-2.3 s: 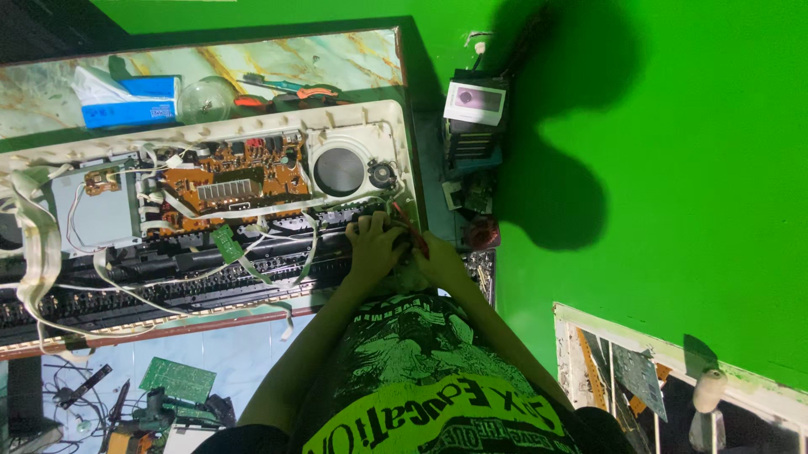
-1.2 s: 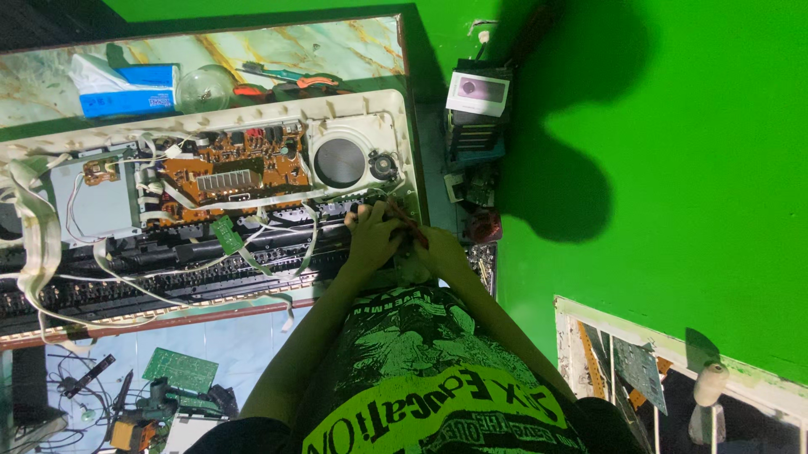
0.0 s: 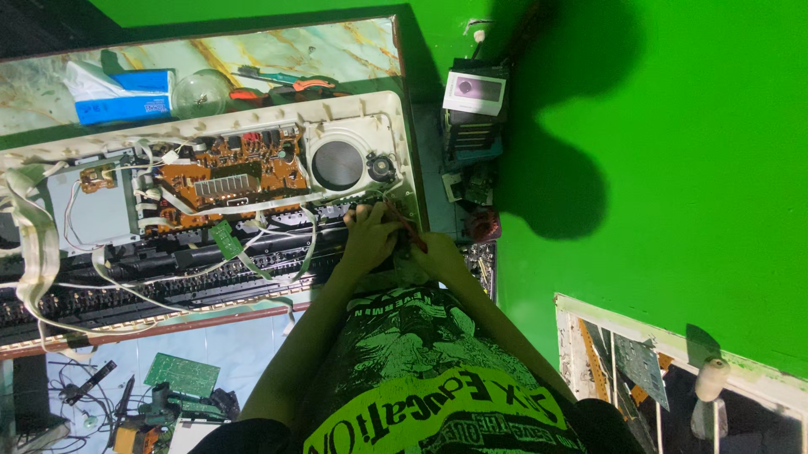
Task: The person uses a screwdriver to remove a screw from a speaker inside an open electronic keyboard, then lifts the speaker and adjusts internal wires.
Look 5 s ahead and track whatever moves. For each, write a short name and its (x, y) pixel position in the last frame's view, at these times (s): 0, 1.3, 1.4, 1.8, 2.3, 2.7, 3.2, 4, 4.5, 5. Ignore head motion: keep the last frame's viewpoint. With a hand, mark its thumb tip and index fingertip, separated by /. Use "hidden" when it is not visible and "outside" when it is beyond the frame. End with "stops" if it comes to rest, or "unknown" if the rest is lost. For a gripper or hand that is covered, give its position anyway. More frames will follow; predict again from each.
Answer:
left hand: (394, 239)/(401, 227) (405, 246)/(398, 221) (406, 246)/(396, 219) (406, 245)/(396, 218) (407, 249)/(394, 217) (405, 248)/(394, 218) (399, 255)/(394, 224) (393, 246)/(390, 230) (393, 242)/(392, 229) (390, 238)/(391, 226)
right hand: (412, 247)/(420, 251) (412, 243)/(418, 243) (412, 243)/(419, 246) (412, 245)/(415, 241) (411, 246)/(412, 237) (411, 247)/(412, 239) (410, 247)/(414, 241) (407, 247)/(415, 239) (398, 248)/(406, 236) (406, 243)/(408, 234)

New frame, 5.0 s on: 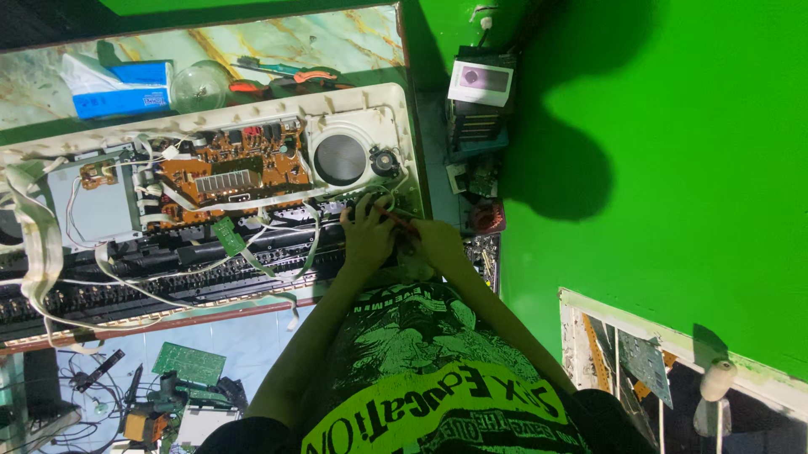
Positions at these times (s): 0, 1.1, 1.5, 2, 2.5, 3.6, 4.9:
right hand: (410, 237)/(413, 227) (413, 237)/(413, 224) (412, 236)/(415, 230) (410, 236)/(414, 225) (406, 236)/(405, 210) stops

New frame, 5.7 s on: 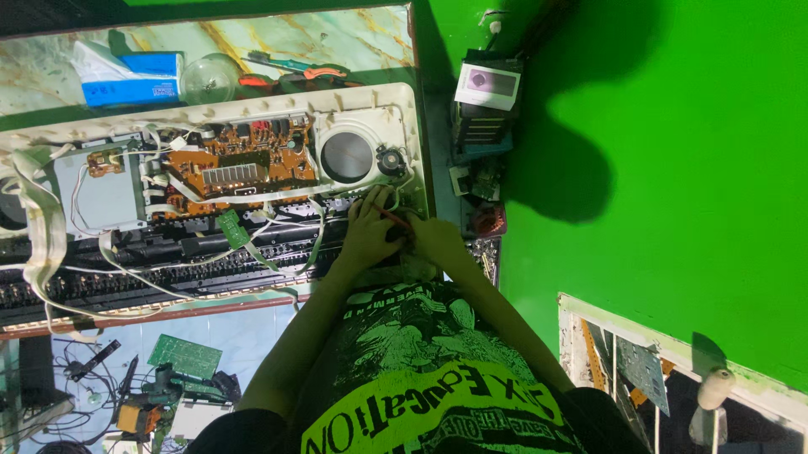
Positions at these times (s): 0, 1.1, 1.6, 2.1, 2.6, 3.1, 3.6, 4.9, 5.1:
red-handled screwdriver: (404, 224) (439, 231) (441, 237) (441, 242) (443, 239) (444, 239) (440, 241) stops
left hand: (400, 243)/(398, 224) (416, 240)/(413, 215) (427, 241)/(415, 216) (432, 239)/(413, 221) (421, 238)/(415, 222) (420, 235)/(415, 219) (426, 235)/(414, 221) stops
right hand: (413, 235)/(407, 214) (429, 233)/(431, 229) (431, 241)/(431, 241) (429, 244)/(428, 245) (432, 243)/(430, 244) (434, 245)/(433, 243) (429, 246)/(428, 243) stops

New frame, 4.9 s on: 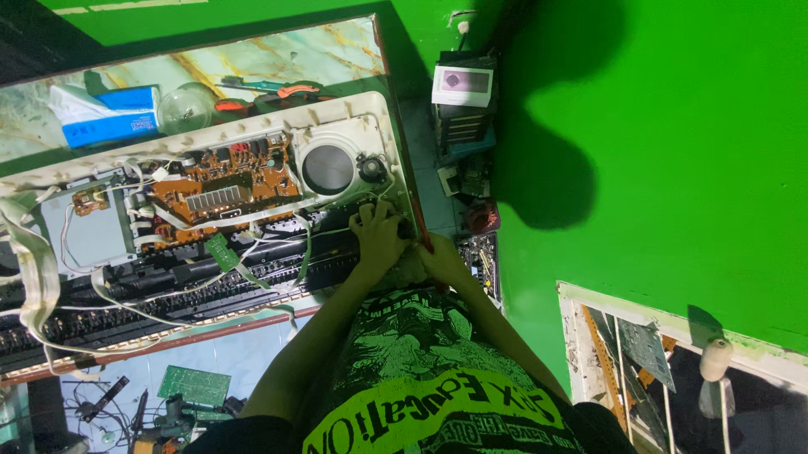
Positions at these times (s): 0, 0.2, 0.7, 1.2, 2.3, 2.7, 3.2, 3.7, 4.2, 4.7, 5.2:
right hand: (416, 245)/(415, 246) (415, 245)/(414, 247) (425, 235)/(426, 236) (419, 245)/(419, 240) (417, 245)/(415, 244) (416, 246)/(416, 245) (416, 242)/(415, 243) (417, 243)/(416, 242) (420, 241)/(427, 234) (412, 247)/(419, 239) (411, 245)/(416, 236)

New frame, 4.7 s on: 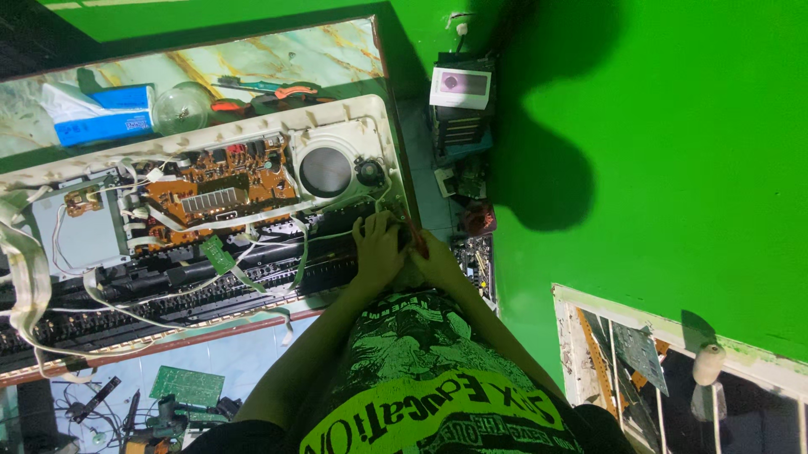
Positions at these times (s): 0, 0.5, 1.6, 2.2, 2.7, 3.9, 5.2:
left hand: (409, 245)/(399, 227) (406, 243)/(397, 224) (410, 240)/(394, 221) (396, 250)/(386, 220) (399, 249)/(386, 222) (395, 236)/(392, 224) (400, 249)/(388, 218)

